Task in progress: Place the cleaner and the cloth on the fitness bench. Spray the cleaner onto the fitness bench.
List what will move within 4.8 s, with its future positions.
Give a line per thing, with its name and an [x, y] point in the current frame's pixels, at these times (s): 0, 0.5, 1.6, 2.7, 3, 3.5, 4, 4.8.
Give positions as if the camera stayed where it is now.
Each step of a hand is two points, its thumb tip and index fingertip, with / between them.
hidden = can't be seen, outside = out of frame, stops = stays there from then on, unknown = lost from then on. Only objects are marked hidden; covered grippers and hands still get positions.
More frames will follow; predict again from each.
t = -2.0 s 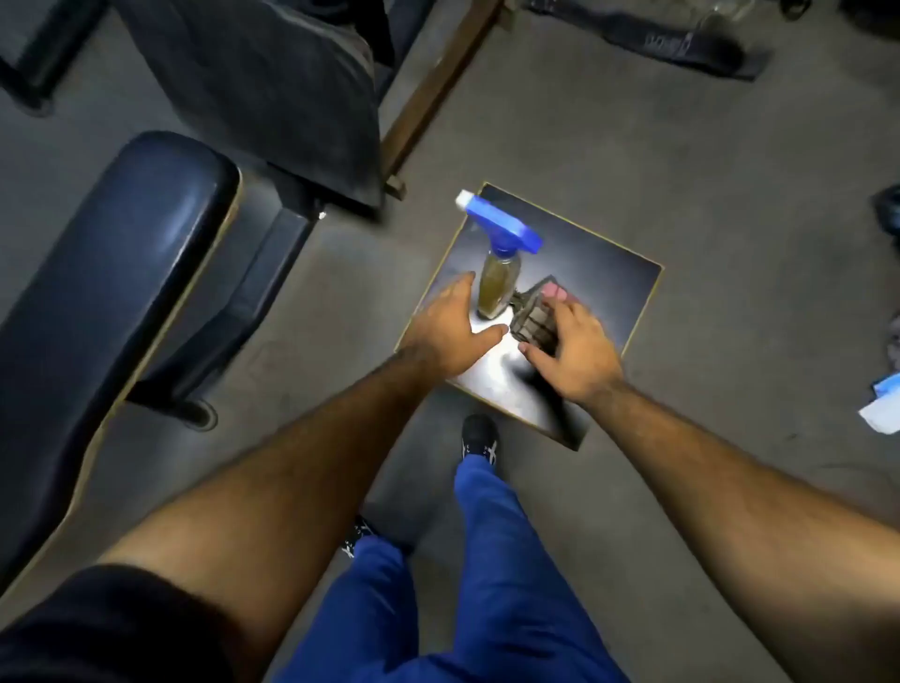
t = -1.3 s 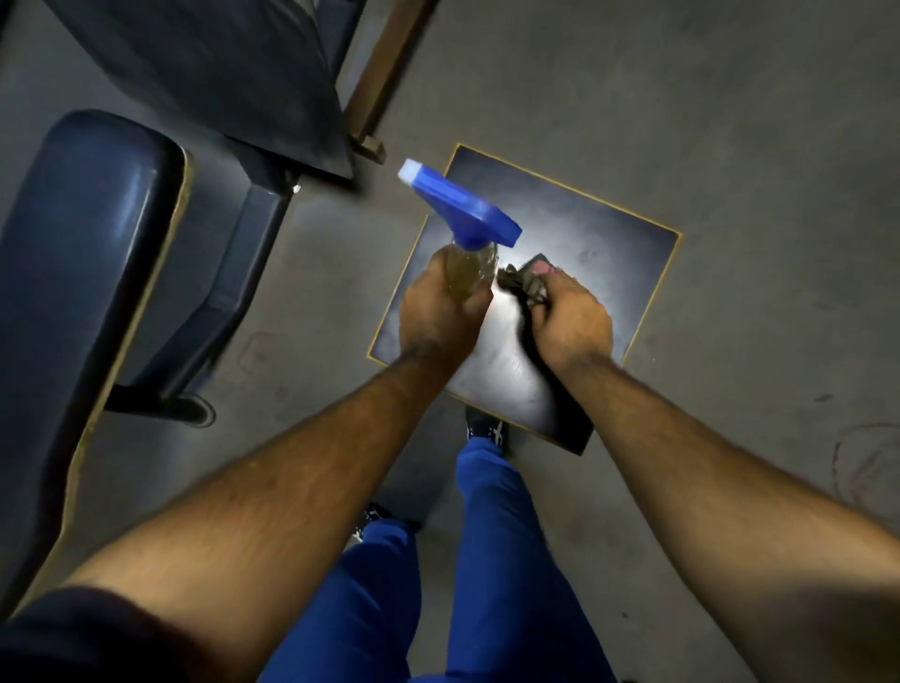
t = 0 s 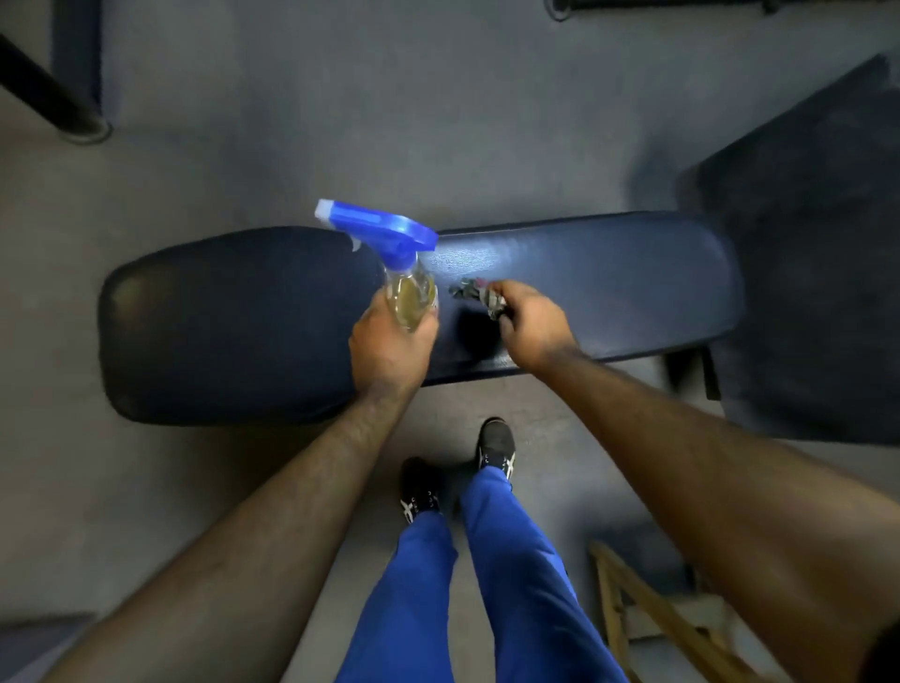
spray bottle with blue trigger and yellow liquid: [408, 282] [434, 284] [245, 279] [283, 314] [346, 309] [488, 327] [504, 386] [365, 424]
left hand: [433, 303]/[409, 300] [453, 297]/[431, 290] [204, 303]/[180, 298] [285, 318]/[245, 305] [295, 316]/[255, 303] [389, 319]/[351, 300] [368, 344]/[327, 330] [229, 367]/[183, 364]
right hand: [511, 321]/[488, 288] [480, 316]/[476, 283] [193, 270]/[220, 261] [218, 282]/[240, 280] [277, 276]/[304, 274] [426, 275]/[445, 273] [433, 346]/[452, 344] [306, 385]/[324, 382]

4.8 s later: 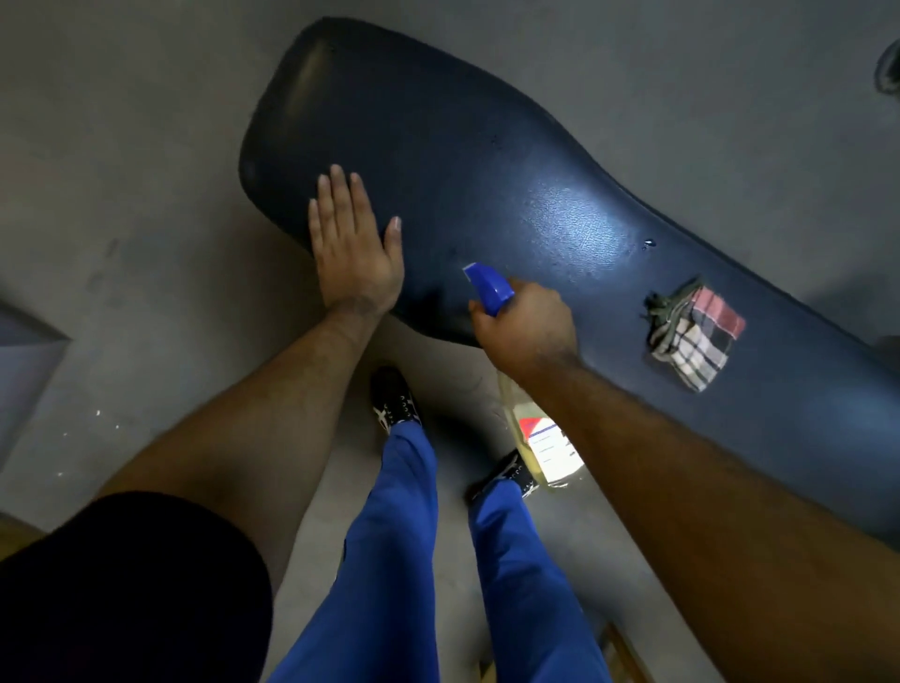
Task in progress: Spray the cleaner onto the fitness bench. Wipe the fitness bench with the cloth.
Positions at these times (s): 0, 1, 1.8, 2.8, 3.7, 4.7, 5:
spray bottle with blue trigger and yellow liquid: [529, 394] [456, 281] [510, 351] [841, 371] [811, 377] [831, 422] [831, 422]
folded plaid cloth: [696, 334] [696, 334] [696, 334] [696, 334] [696, 334] [708, 277] [653, 263]
left hand: [394, 219]/[348, 181] [325, 194]/[282, 158] [398, 242]/[358, 194] outside [894, 464]/[884, 422] [614, 268]/[609, 222] [566, 261]/[570, 222]
right hand: [474, 300]/[494, 311] [327, 151]/[354, 156] [439, 219]/[468, 246] outside outside [688, 292]/[709, 254] [642, 286]/[654, 242]

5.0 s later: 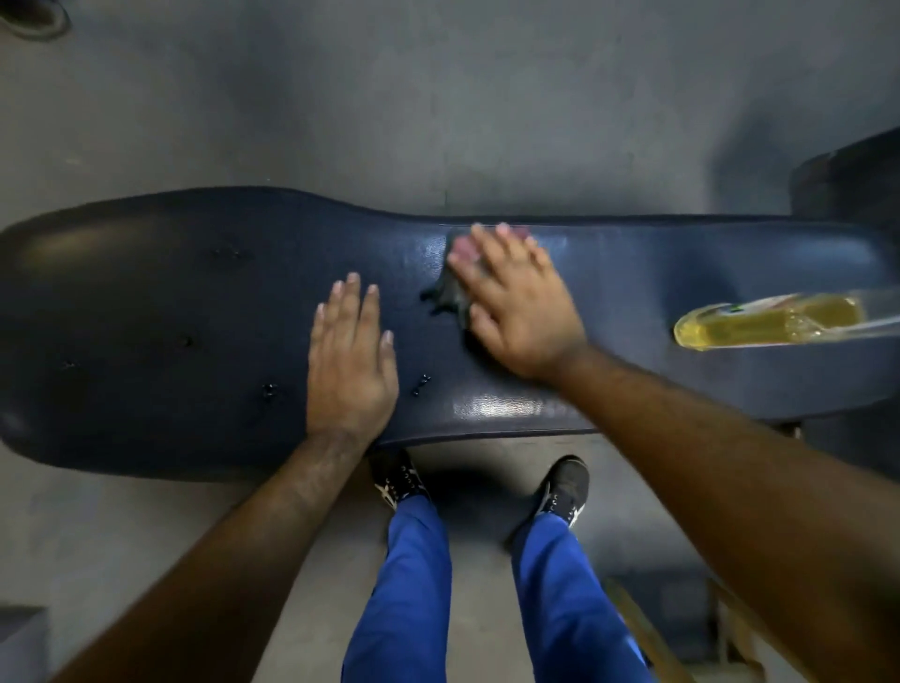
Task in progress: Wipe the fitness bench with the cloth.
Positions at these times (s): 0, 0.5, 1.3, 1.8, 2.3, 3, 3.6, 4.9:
folded plaid cloth: [478, 272] [470, 296] [498, 352] [375, 406] [385, 339] [338, 252] [256, 266] [210, 412]
left hand: [380, 330]/[363, 286] [383, 333]/[364, 289] [366, 349]/[361, 301] [248, 357]/[238, 311] [222, 351]/[204, 307] [219, 351]/[198, 308] [215, 353]/[200, 310] [96, 394]/[72, 335]
right hand: [477, 305]/[466, 251] [448, 325]/[453, 268] [485, 380]/[484, 324] [349, 445]/[343, 387] [366, 370]/[367, 312] [302, 284]/[319, 228] [240, 305]/[235, 250] [184, 461]/[174, 394]

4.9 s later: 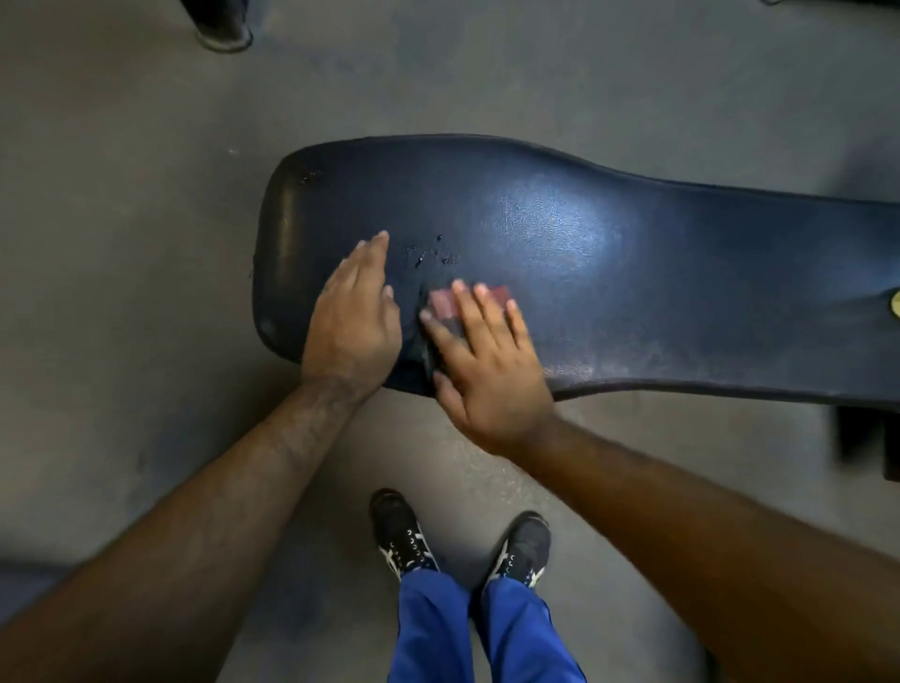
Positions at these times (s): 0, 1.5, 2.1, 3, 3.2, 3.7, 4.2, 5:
folded plaid cloth: [464, 324] [379, 168] [305, 175] [341, 265] [370, 258] [319, 221] [293, 248] [319, 319]
left hand: [384, 287]/[375, 231] [302, 265]/[271, 224] [295, 270]/[271, 237] [286, 283]/[274, 249] [281, 283]/[271, 247] [231, 306]/[225, 274] [182, 328]/[172, 290] [257, 352]/[250, 310]
right hand: [438, 366]/[433, 304] [354, 197]/[359, 147] [303, 202]/[287, 167] [345, 305]/[321, 258] [352, 298]/[357, 241] [304, 261]/[300, 208] [287, 291]/[270, 245] [325, 355]/[296, 309]

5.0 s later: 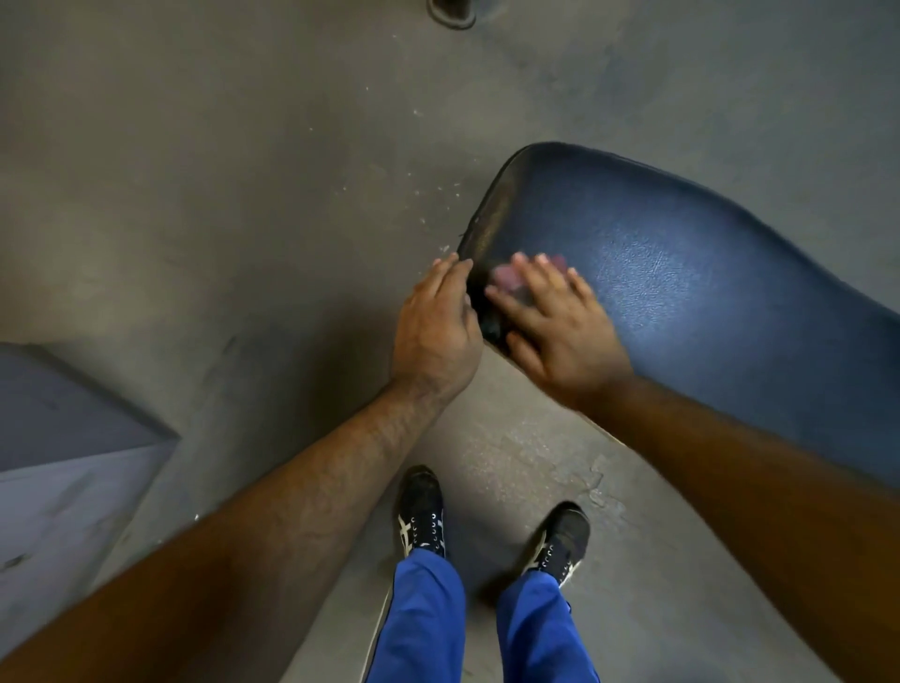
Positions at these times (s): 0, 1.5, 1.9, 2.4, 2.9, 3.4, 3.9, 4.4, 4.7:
folded plaid cloth: [520, 296] [533, 242] [563, 183] [676, 235] [627, 245] [546, 282] [604, 342] [648, 363] [683, 359]
left hand: [466, 302]/[465, 264] [561, 251]/[536, 203] [600, 182]/[570, 144] [708, 250]/[697, 207] [657, 254]/[648, 208] [574, 290]/[572, 244] [638, 362]/[629, 313] [674, 378]/[674, 332] [713, 390]/[714, 340]
right hand: [513, 329]/[500, 278] [634, 261]/[642, 222] [690, 262]/[690, 233] [748, 290]/[750, 254] [706, 287]/[708, 257] [644, 324]/[655, 285] [704, 373]/[693, 334] [747, 386]/[743, 357] [765, 336]/[787, 305]

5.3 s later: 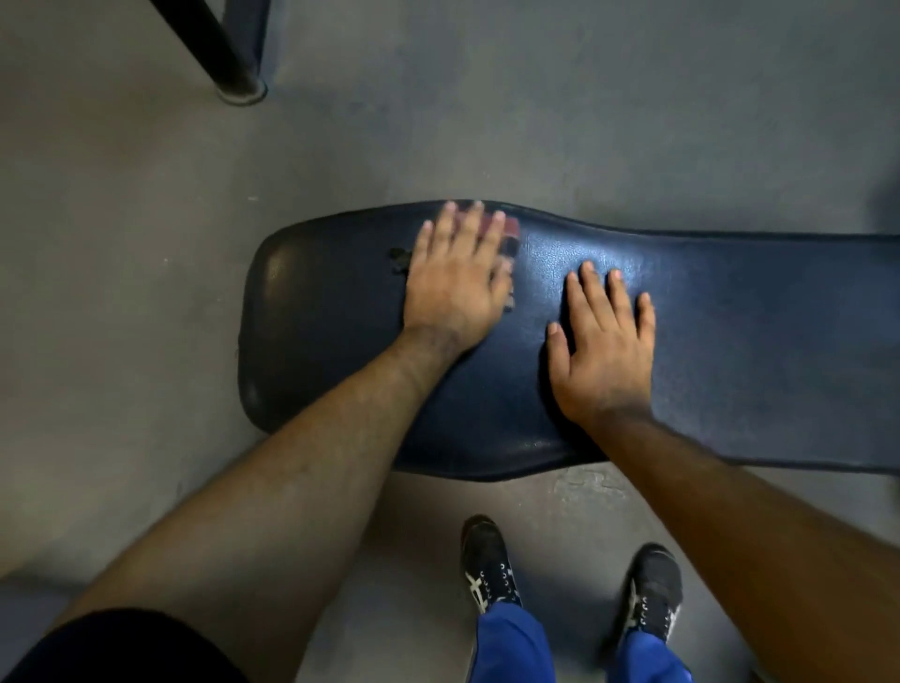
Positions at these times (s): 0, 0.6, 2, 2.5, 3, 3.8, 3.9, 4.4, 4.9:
folded plaid cloth: [471, 258] [537, 251] [585, 403] [707, 402] [683, 280] [757, 337] [777, 380] [761, 415] [783, 426]
left hand: [502, 265]/[489, 221] [567, 246]/[550, 208] [614, 405]/[585, 360] [725, 411]/[708, 358] [706, 267]/[678, 229] [770, 337]/[751, 289] [783, 387]/[776, 337] [778, 428]/[761, 375] outside/[880, 362]
right hand: [557, 325]/[578, 275] [645, 328]/[657, 286] [733, 401]/[721, 361] [762, 356]/[780, 302] [796, 324]/[812, 277] [824, 362]/[810, 313] [834, 371]/[817, 320] [828, 389]/[817, 339] outside

